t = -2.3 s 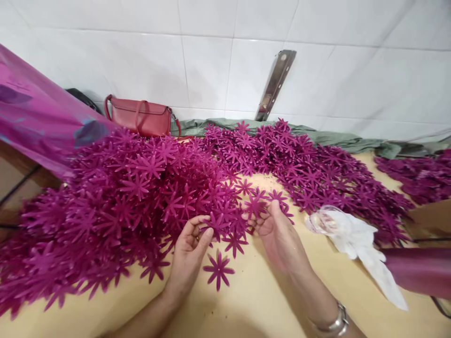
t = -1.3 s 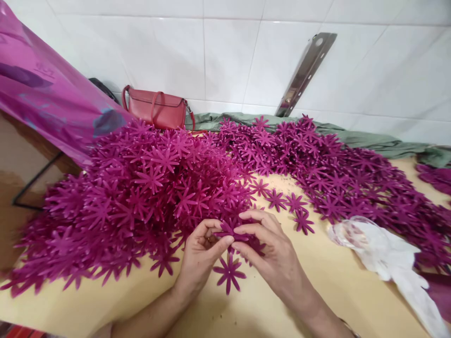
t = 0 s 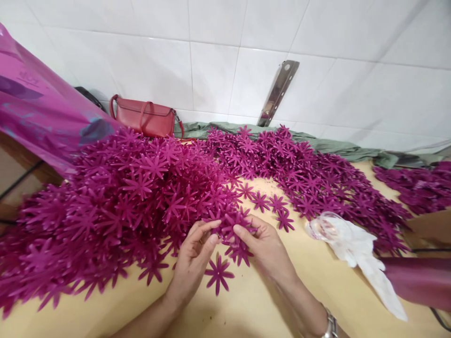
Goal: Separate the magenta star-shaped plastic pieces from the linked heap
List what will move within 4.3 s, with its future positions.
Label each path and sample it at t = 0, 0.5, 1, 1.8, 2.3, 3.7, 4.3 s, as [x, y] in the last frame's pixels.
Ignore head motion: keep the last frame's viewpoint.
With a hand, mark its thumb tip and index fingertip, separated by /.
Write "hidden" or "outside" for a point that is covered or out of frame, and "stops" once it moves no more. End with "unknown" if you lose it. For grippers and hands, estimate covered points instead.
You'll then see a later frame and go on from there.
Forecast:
stack of magenta star-shaped plastic pieces: [225, 228] [214, 226] [212, 230] [211, 230] [207, 222] hidden hidden
magenta star-shaped plastic piece: [218, 273] [218, 273] [218, 273] [218, 273] [218, 273] [225, 221] [230, 218]
left hand: [216, 234]/[221, 222] [207, 228]/[210, 236] [211, 228]/[213, 234] [212, 230]/[208, 223] [205, 229]/[207, 226] [224, 220]/[216, 227] [233, 221]/[221, 226]
right hand: [232, 224]/[233, 229] [238, 219]/[238, 229] [235, 188]/[242, 203] [218, 233]/[228, 238] [249, 211]/[244, 210] [258, 204]/[268, 226] [241, 219]/[239, 207]

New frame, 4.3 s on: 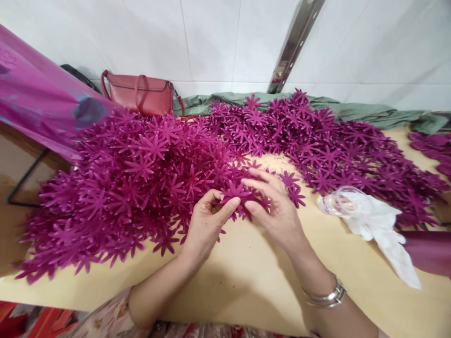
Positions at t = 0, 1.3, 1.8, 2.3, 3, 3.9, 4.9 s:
stack of magenta star-shaped plastic pieces: hidden hidden hidden hidden [222, 157] [248, 192] [250, 199]
left hand: [239, 199]/[226, 203] [245, 190]/[228, 154] [234, 180]/[219, 157] [236, 183]/[230, 164] [232, 183]/[228, 163] [251, 195]/[246, 196] [249, 196]/[246, 202]
right hand: [247, 196]/[245, 185] [263, 185]/[266, 204] [264, 186]/[261, 187] [264, 185]/[259, 199] [277, 179]/[279, 174] [252, 192]/[256, 192] [254, 192]/[252, 195]

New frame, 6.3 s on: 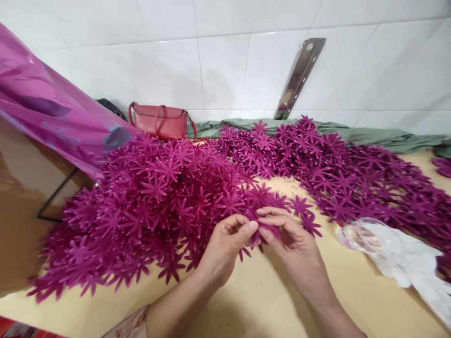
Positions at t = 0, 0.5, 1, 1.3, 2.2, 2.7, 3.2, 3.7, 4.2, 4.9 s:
stack of magenta star-shaped plastic pieces: [259, 228] [248, 216] [250, 214] [254, 226] [260, 230] [249, 217] hidden hidden hidden hidden
left hand: [259, 224]/[253, 232] [247, 221]/[240, 222] [246, 218]/[243, 216] [255, 223]/[251, 224] [258, 229]/[252, 238] [248, 220]/[238, 210] [248, 218]/[252, 216] [246, 213]/[247, 212] [244, 211]/[246, 211] [254, 224]/[255, 228]
right hand: [262, 226]/[261, 223] [284, 207]/[284, 204] [273, 213]/[289, 193] [259, 226]/[259, 223] [266, 220]/[266, 227] [304, 202]/[290, 204] [278, 213]/[283, 219] [281, 211]/[275, 203] [281, 212]/[282, 199] [291, 211]/[281, 216]

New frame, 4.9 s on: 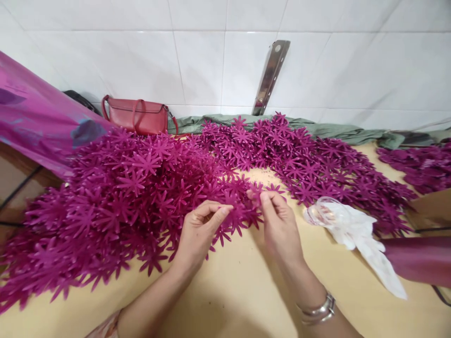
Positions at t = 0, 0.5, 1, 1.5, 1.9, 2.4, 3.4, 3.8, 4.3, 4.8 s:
left hand: [229, 208]/[231, 212] [210, 198]/[215, 182] [229, 237]/[218, 220] [232, 230]/[227, 230] [228, 224]/[225, 230] [205, 213]/[202, 206] [172, 205]/[181, 194] [209, 210]/[202, 190] [230, 246]/[243, 232] [242, 259]/[253, 249]
right hand: [261, 194]/[254, 200] [263, 200]/[260, 189] [230, 226]/[225, 203] [230, 221]/[231, 220] [234, 216]/[232, 219] [265, 187]/[265, 188] [236, 179]/[218, 169] [240, 211]/[232, 191] [354, 215]/[346, 212] [335, 205]/[327, 209]

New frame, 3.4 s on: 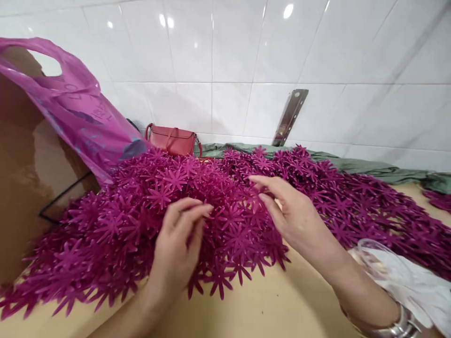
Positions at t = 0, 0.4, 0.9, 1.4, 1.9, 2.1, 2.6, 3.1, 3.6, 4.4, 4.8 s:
stack of magenta star-shaped plastic pieces: hidden hidden hidden hidden hidden hidden [246, 245] [246, 251] [256, 248] [242, 246] [244, 251]
left hand: [198, 222]/[210, 212] [232, 235]/[226, 212] [255, 284]/[270, 268] [268, 309]/[282, 298] [261, 281]/[259, 254] [259, 279]/[265, 258] [241, 241]/[246, 226] [249, 250]/[239, 255] [247, 254]/[239, 228] [236, 236]/[241, 236] [242, 243]/[246, 241]
right hand: [265, 204]/[246, 191] [268, 241]/[259, 217] [419, 270]/[406, 265] [388, 252]/[377, 257] [318, 251]/[306, 241] [318, 240]/[301, 233] [253, 259]/[251, 245] [250, 254]/[248, 237] [267, 244]/[265, 240] [271, 262]/[277, 221] [247, 257]/[247, 245]

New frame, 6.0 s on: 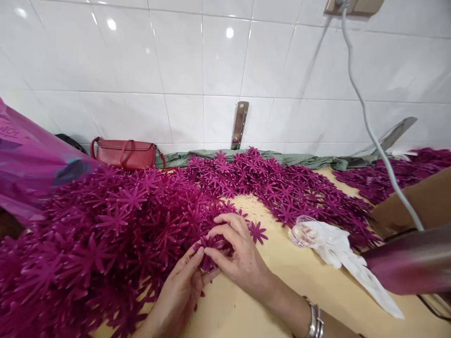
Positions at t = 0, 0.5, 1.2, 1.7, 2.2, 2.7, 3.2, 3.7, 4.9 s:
stack of magenta star-shaped plastic pieces: [209, 248] [209, 250] [201, 253] [204, 254] [206, 247] [227, 228] [217, 248] [213, 247] [232, 275]
left hand: [206, 249]/[204, 244] [210, 249]/[212, 245] [211, 252]/[202, 249] [210, 251]/[206, 247] [206, 238]/[205, 234] [227, 224]/[226, 223] [226, 239]/[218, 241] [226, 240]/[219, 238] [238, 262]/[234, 260]
right hand: [211, 246]/[210, 239] [213, 248]/[211, 237] [208, 252]/[210, 240] [223, 232]/[221, 244] [236, 215]/[234, 215] [258, 221]/[257, 215] [236, 221]/[236, 213] [225, 233]/[227, 213] [249, 249]/[246, 242]

